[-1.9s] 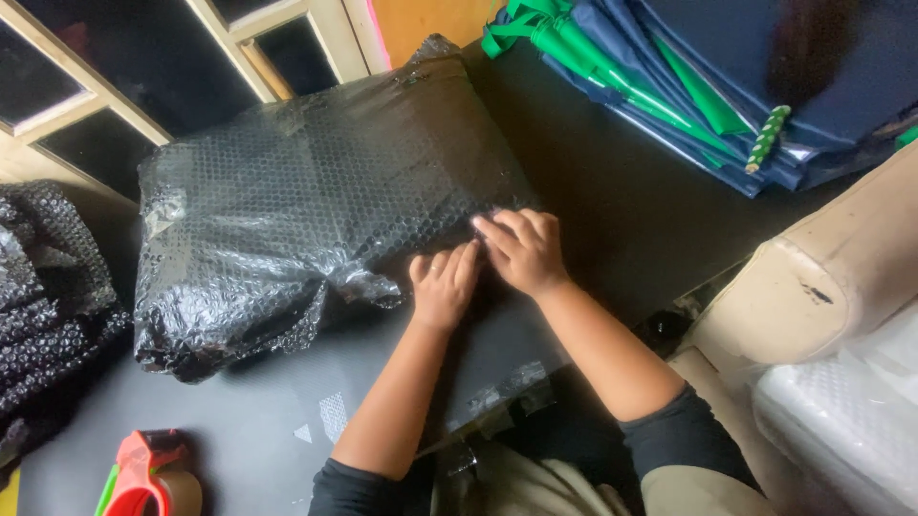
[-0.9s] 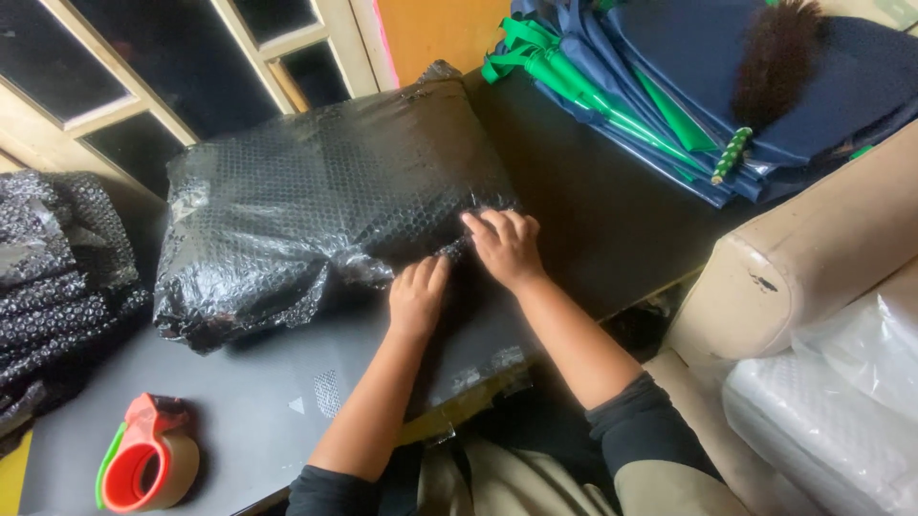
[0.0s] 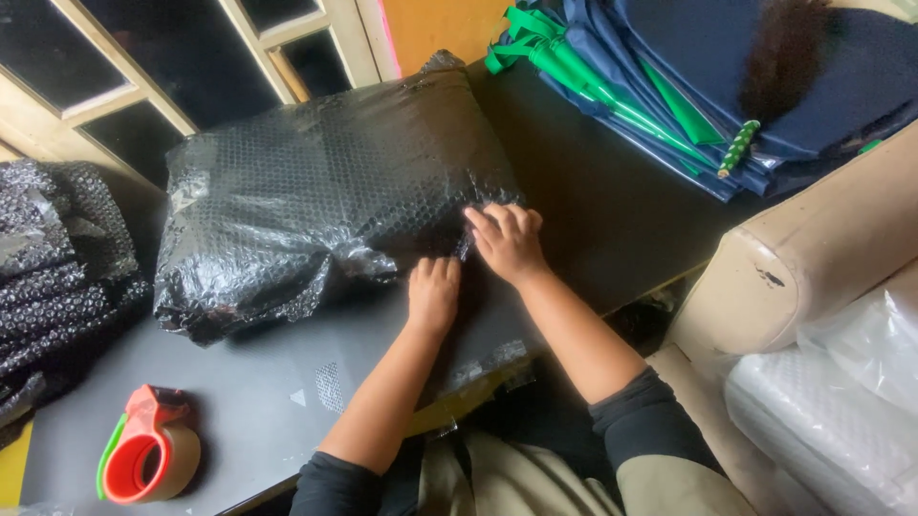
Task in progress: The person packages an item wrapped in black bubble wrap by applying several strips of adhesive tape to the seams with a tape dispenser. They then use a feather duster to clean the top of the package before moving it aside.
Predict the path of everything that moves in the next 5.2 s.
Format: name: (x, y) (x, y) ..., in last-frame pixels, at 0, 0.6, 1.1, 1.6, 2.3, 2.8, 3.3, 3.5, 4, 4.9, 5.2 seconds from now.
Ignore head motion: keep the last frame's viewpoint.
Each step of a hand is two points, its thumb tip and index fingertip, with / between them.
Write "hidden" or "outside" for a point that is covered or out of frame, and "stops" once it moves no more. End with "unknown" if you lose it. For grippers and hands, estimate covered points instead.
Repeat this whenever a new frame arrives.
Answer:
black bubble-wrapped package: (337, 198) (338, 192) (339, 188) (327, 211) (322, 216) (298, 265) (301, 259) (348, 242) (399, 175) (356, 201) (356, 200)
left hand: (453, 276)/(453, 263) (439, 259)/(438, 252) (291, 313)/(283, 306) (339, 310)/(321, 317) (388, 307)/(326, 291) (241, 395)/(204, 381) (344, 405)/(273, 359) (333, 410)/(277, 344) (248, 279)/(179, 264) (217, 379)/(194, 349) (337, 335)/(294, 305)
right hand: (475, 229)/(465, 212) (473, 242)/(466, 217) (479, 240)/(490, 194) (510, 229)/(502, 220) (467, 313)/(482, 266) (393, 450)/(377, 384) (461, 232)/(473, 227) (508, 260)/(523, 268) (351, 339)/(375, 329) (477, 343)/(477, 338) (448, 369)/(455, 366)

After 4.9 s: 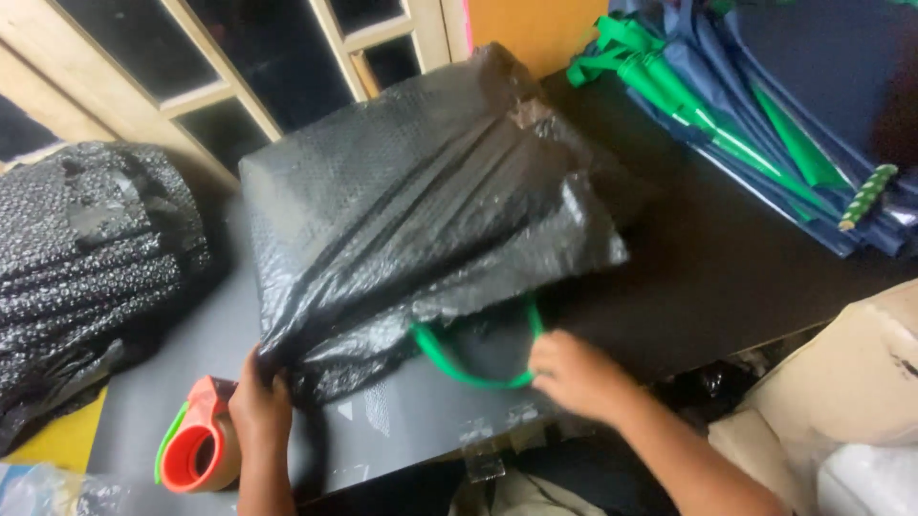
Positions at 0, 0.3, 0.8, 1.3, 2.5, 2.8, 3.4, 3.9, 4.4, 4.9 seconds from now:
left hand: (277, 378)/(259, 347) (395, 355)/(359, 323) (382, 336)/(401, 319) (371, 315)/(378, 310) (431, 340)/(448, 305) (463, 361)/(443, 302) (440, 332)/(441, 312) (437, 311)/(431, 304) (475, 324)/(482, 315) (451, 296)/(467, 280)
right hand: (537, 382)/(537, 375) (507, 411)/(515, 409) (539, 395)/(533, 395) (444, 241)/(468, 244) (575, 283)/(566, 287) (517, 315)/(524, 301) (499, 352)/(470, 289) (497, 280)/(495, 281) (491, 253)/(499, 255) (519, 227)/(542, 230)

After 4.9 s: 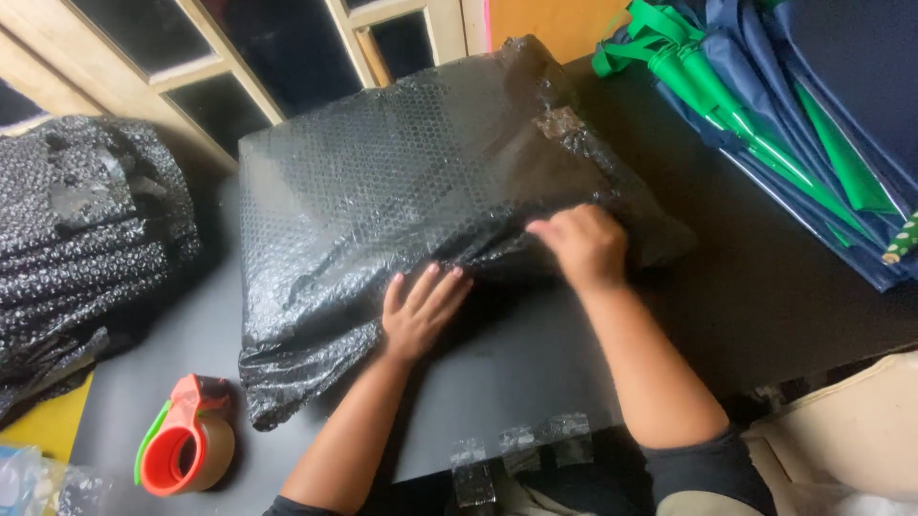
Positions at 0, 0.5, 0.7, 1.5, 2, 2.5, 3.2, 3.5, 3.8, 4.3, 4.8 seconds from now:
black bubble-wrapped package: (433, 222) (428, 222) (423, 226) (427, 226) (426, 221) (428, 217) (439, 217) (448, 205) (446, 208) (439, 209) (436, 202)
clear tape strip: (571, 437) (571, 437) (571, 437) (465, 291) (457, 271) (443, 250) (444, 279) stops
left hand: (451, 300)/(468, 285) (451, 301)/(467, 283) (452, 282)/(460, 277) (446, 293)/(451, 276) (446, 291)/(445, 285) (448, 289)/(447, 288) (242, 362)/(228, 344) (285, 361)/(252, 348) (286, 391)/(270, 388) (333, 370)/(333, 355) (319, 356)/(305, 347)
right hand: (527, 233)/(553, 237) (611, 395)/(617, 403) (604, 450)/(604, 447) (475, 301)/(481, 295) (465, 278)/(485, 282) (457, 282)/(444, 256) (366, 356)/(359, 346) (339, 344)/(342, 350) (375, 355)/(359, 354) (329, 359)/(346, 374) (329, 325)/(324, 300)

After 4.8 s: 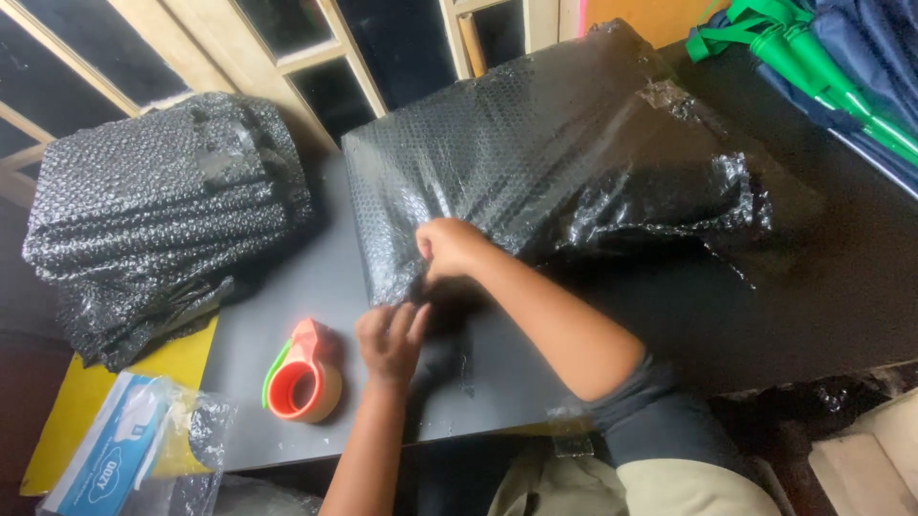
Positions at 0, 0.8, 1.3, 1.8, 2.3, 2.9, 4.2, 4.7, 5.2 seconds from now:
black bubble-wrapped package: (542, 172) (547, 187) (550, 187) (543, 182) (544, 176) (544, 175) (531, 198) (523, 194) (521, 190)
clear tape strip: (620, 413) (620, 413) (622, 432) (464, 304) (435, 261) (432, 264) (391, 250) stops
left hand: (422, 313)/(413, 302) (426, 304)/(425, 285) (425, 307)/(429, 273) (427, 305)/(428, 271) (430, 303)/(421, 273) (443, 312)/(423, 291) (650, 295)/(676, 272) (656, 305)/(654, 301) (660, 281)/(660, 273)
right hand: (433, 285)/(429, 261) (685, 391)/(684, 380) (624, 430)/(625, 421) (480, 324)/(486, 310) (440, 268)/(445, 246) (432, 281)/(420, 250) (732, 309)/(755, 306) (668, 291)/(661, 272) (682, 277)/(660, 258)

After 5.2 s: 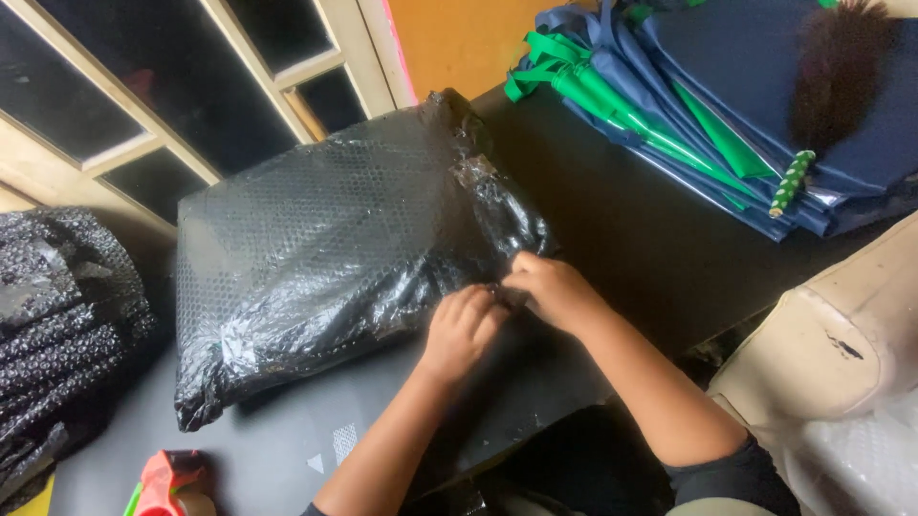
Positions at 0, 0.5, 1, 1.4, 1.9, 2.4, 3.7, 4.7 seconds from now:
black bubble-wrapped package: (359, 258) (359, 258) (353, 258) (353, 253) (353, 256) (353, 261) (357, 259) (369, 239)
clear tape strip: (460, 487) (460, 487) (460, 487) (460, 487) (457, 487) (493, 384) (494, 262) (493, 255)
left hand: (501, 317)/(499, 309) (486, 300)/(493, 288) (487, 303)/(498, 291) (484, 295)/(490, 291) (488, 284)/(487, 285) (486, 286)/(485, 286) (484, 291)/(486, 287) (206, 335)/(189, 324)
right hand: (528, 301)/(506, 290) (510, 288)/(509, 274) (514, 262)/(540, 239) (544, 337)/(550, 331) (467, 488)/(474, 491) (506, 399)/(511, 403) (507, 274)/(501, 265) (733, 177)/(789, 153)

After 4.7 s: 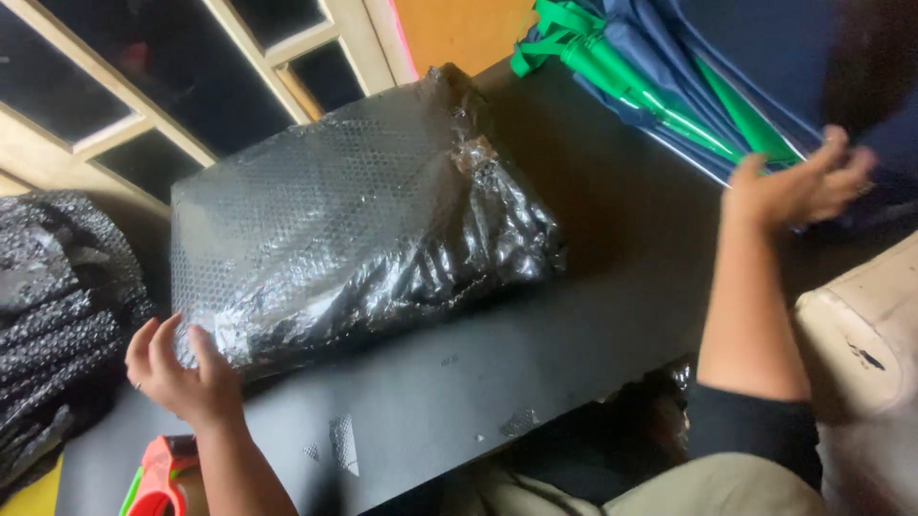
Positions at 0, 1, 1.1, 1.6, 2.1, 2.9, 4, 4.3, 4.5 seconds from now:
black bubble-wrapped package: (366, 229) (342, 239) (363, 245) (352, 240) (355, 241) (347, 252) stops
feather duster with green handle: (863, 79) (96, 298) (153, 363) (157, 342) (133, 357) (311, 146) (340, 134) (369, 220) (420, 114)
left hand: (198, 329)/(181, 318) (194, 366)/(172, 372) (188, 384)/(165, 384) (198, 371)/(190, 371) (215, 358)/(206, 358) (210, 357)/(190, 342) stops
right hand: (757, 166)/(821, 141) (410, 247)/(389, 215) (398, 260)/(378, 239) (396, 242)/(380, 226) (395, 239)/(377, 224) (473, 168)/(471, 155) (499, 166)/(494, 152) (554, 201)/(545, 192) (557, 162)/(554, 158)

